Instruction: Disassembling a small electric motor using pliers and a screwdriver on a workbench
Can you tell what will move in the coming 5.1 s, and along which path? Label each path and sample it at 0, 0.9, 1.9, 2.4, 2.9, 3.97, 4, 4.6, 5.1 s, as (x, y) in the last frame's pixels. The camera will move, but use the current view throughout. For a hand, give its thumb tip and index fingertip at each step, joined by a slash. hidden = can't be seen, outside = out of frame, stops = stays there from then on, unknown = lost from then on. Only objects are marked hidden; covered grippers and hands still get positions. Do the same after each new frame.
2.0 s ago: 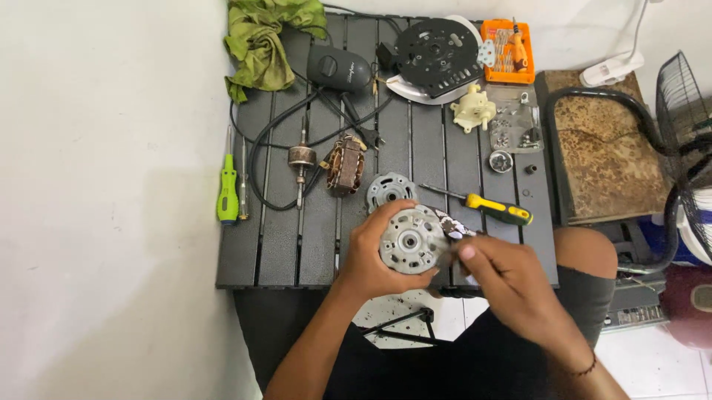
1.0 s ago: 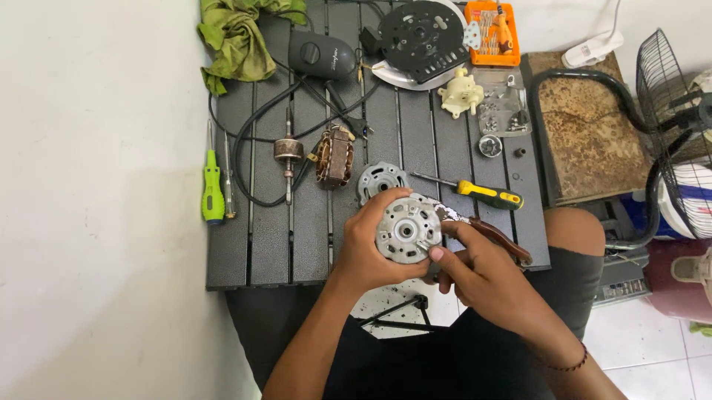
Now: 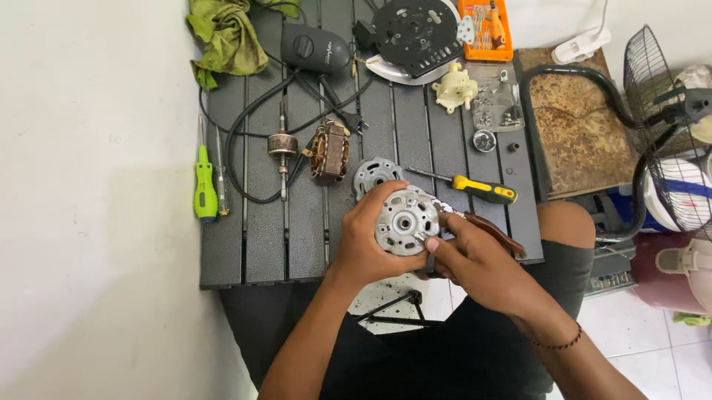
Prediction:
deep silver motor housing: (406, 222) (408, 222) (408, 225) (415, 226) (408, 224) (398, 222) (398, 222) (395, 220) (386, 217)
brown-handled pliers: (478, 224) (478, 224) (478, 224) (474, 216) (487, 233) (472, 258) (473, 258) (457, 211) (463, 202)
black-handled screwdriver: (429, 257) (428, 242) (422, 131) (441, 115) stops
left hand: (426, 246)/(405, 187) (430, 246)/(405, 189) (431, 250)/(406, 190) (432, 252)/(413, 191) (429, 252)/(410, 189) (422, 251)/(399, 188) (423, 250)/(400, 188) (421, 246)/(391, 185) (416, 243)/(381, 184)
right hand: (426, 240)/(415, 226) (425, 236)/(416, 234) (424, 144)/(419, 118) (466, 252)/(473, 207) (491, 273)/(478, 245) (490, 296)/(481, 252) (490, 294)/(481, 250) (450, 248)/(465, 206) (420, 244)/(425, 218)

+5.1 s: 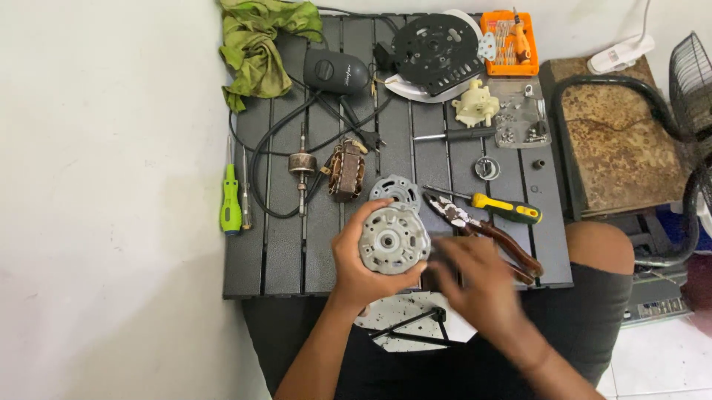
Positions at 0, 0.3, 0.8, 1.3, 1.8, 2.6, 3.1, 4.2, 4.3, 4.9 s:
deep silver motor housing: (393, 239) (384, 238) (366, 239) (367, 231) (366, 236) (378, 238) (394, 240) (442, 285) (454, 313) (426, 289)
metal rod with dark bracket: hidden hidden (403, 252) (426, 252) (455, 203) (406, 159) (409, 165) stops
left hand: (423, 266)/(388, 206) (413, 261)/(378, 205) (328, 240)/(383, 210) (328, 231)/(376, 205) (358, 240)/(363, 219) (370, 239)/(367, 222) (385, 241)/(386, 233) (457, 330)/(427, 238) (381, 297)/(415, 254) (409, 293)/(416, 280)
right hand: (432, 265)/(437, 239) (411, 265)/(414, 273) (435, 266)/(430, 258) (454, 270)/(451, 260) (483, 226)/(486, 229) (422, 199)/(427, 183) (401, 246)/(408, 217) (450, 286)/(451, 266) (468, 298)/(465, 294) (462, 312)/(445, 280)

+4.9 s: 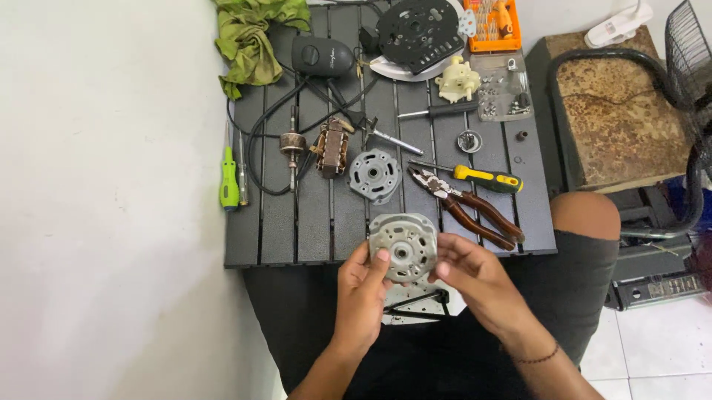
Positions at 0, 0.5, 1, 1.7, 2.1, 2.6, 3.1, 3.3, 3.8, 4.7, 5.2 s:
deep silver motor housing: (403, 249) (406, 261) (384, 252) (363, 232) (386, 245) (396, 243) (394, 234) (372, 221) (386, 231) (384, 231) (392, 238)
brown-handled pliers: (458, 201) (458, 201) (454, 198) (488, 248) (457, 306) (448, 312) (441, 299) (445, 301) (430, 318) (453, 316) (452, 321)
left hand: (385, 251)/(395, 242) (402, 258)/(405, 246) (376, 249)/(381, 239) (347, 220)/(358, 214) (376, 231)/(385, 225) (397, 230)/(399, 232) (391, 218)/(393, 221) (369, 209)/(373, 210) (382, 222)/(386, 221) (378, 231)/(381, 224) (389, 249)/(385, 240)
right hand: (435, 267)/(423, 242) (426, 264)/(412, 254) (462, 231)/(484, 199) (497, 327)/(474, 292) (463, 375)/(432, 315) (452, 376)/(434, 291) (446, 360)/(424, 283) (458, 371)/(431, 298) (475, 381)/(429, 355) (475, 376)/(447, 341) (500, 377)/(481, 368)

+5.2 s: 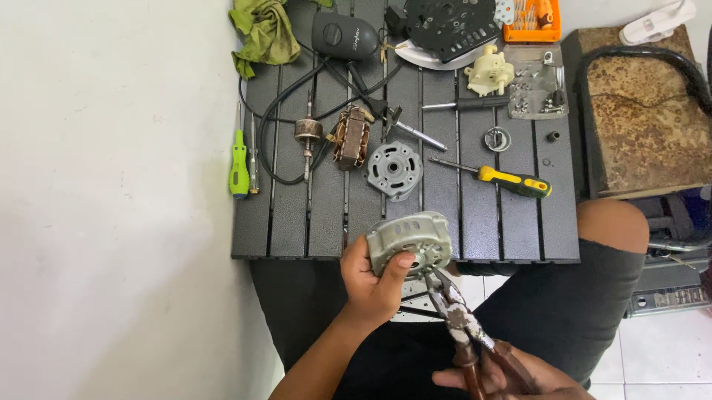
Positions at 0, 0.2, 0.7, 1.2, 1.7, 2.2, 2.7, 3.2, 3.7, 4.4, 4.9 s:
deep silver motor housing: (409, 243) (406, 246) (412, 230) (424, 225) (441, 225) (444, 227) (416, 223) (386, 218) (390, 187) (354, 200) (377, 207)
brown-handled pliers: (465, 330) (463, 330) (465, 302) (475, 285) (494, 286) (507, 281) (495, 288) (484, 260) (478, 201) (510, 199) (510, 199)
left hand: (408, 255)/(401, 243) (407, 260)/(399, 249) (411, 242)/(406, 234) (426, 218)/(427, 221) (443, 213)/(427, 203) (446, 247)/(433, 191) (421, 242)/(408, 217) (387, 231)/(380, 218) (393, 201)/(384, 186) (359, 219)/(341, 195) (377, 220)/(363, 200)
right hand: (519, 397)/(494, 382) (502, 353)/(457, 355) (493, 353)/(462, 331) (495, 333)/(480, 307) (498, 329)/(484, 304) (501, 318)/(489, 297) (504, 327)/(497, 291) (490, 299)/(492, 264) (496, 234)/(492, 192) (401, 199)/(420, 147) (394, 244)/(387, 169)

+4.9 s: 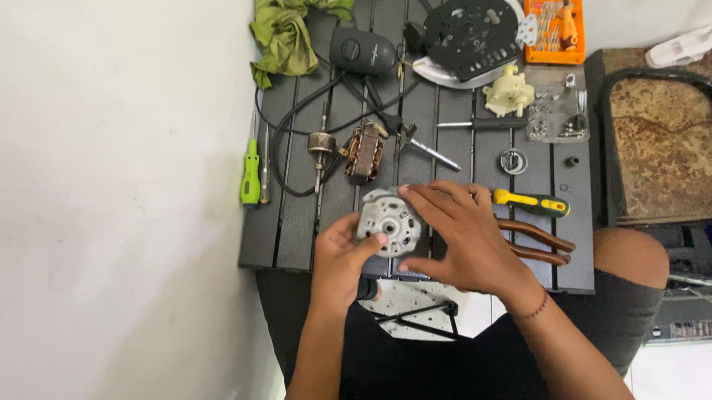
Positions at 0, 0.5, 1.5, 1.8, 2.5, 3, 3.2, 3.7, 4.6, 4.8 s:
deep silver motor housing: (389, 224) (400, 214) (401, 211) (439, 215) (437, 233) (454, 225) (461, 245) (428, 251) (411, 249) (411, 251)
motor rotor with shaft: (322, 143) (322, 143) (322, 143) (322, 143) (321, 143) (348, 209) (396, 238) (404, 243) (418, 250) (424, 254)
left hand: (388, 238)/(375, 215) (395, 226)/(380, 200) (397, 246)/(394, 182) (406, 251)/(379, 188) (338, 145)/(310, 146) (365, 230)/(349, 193) (407, 259)/(397, 218) (403, 262)/(407, 222) (411, 262)/(408, 224) (410, 265)/(411, 226)
right hand: (404, 264)/(402, 188) (410, 248)/(407, 187) (412, 246)/(409, 181) (445, 252)/(457, 188) (440, 269)/(458, 204) (450, 262)/(482, 197) (460, 295)/(498, 207) (423, 296)/(451, 210) (414, 287)/(423, 232) (414, 288)/(417, 238)

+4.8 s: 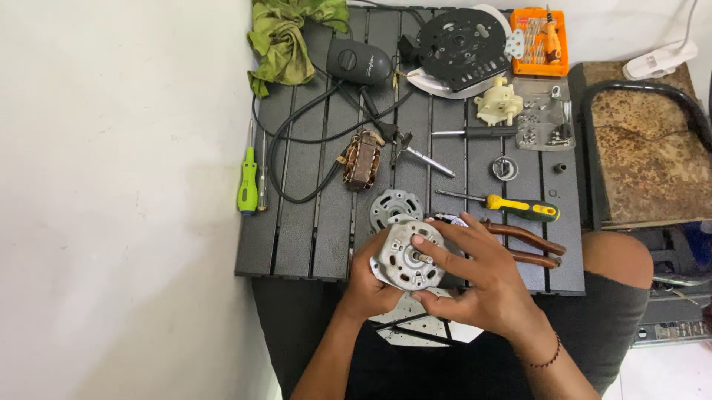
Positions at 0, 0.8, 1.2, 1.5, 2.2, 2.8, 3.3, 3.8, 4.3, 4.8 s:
deep silver motor housing: (409, 256) (407, 266) (403, 264) (402, 260) (415, 277) (466, 225) (480, 239) (558, 253) (566, 275) (503, 194)
metal rod with dark bracket: (424, 158) (424, 158) (424, 158) (424, 158) (424, 158) (424, 158) (424, 158) (424, 158) (416, 137) (440, 177)
motor rotor with shaft: (423, 258) (409, 266) (408, 268) (406, 264) (345, 231) (302, 208) (310, 166) (320, 179) stops
left hand: (409, 269)/(410, 231) (411, 318)/(398, 234) (414, 307)/(391, 234) (412, 301)/(392, 228) (425, 321)/(372, 214) (313, 211)/(299, 189) (313, 177)/(299, 150) (431, 159)/(403, 187) (430, 154)/(420, 166) (442, 193)/(457, 201)
right hand: (413, 292)/(416, 242) (420, 301)/(416, 231) (418, 302)/(411, 230) (415, 296)/(407, 226) (426, 337)/(428, 237) (507, 239)/(448, 216) (521, 252)/(462, 230) (606, 275)/(544, 238) (627, 302)/(553, 253) (527, 232)/(531, 165)

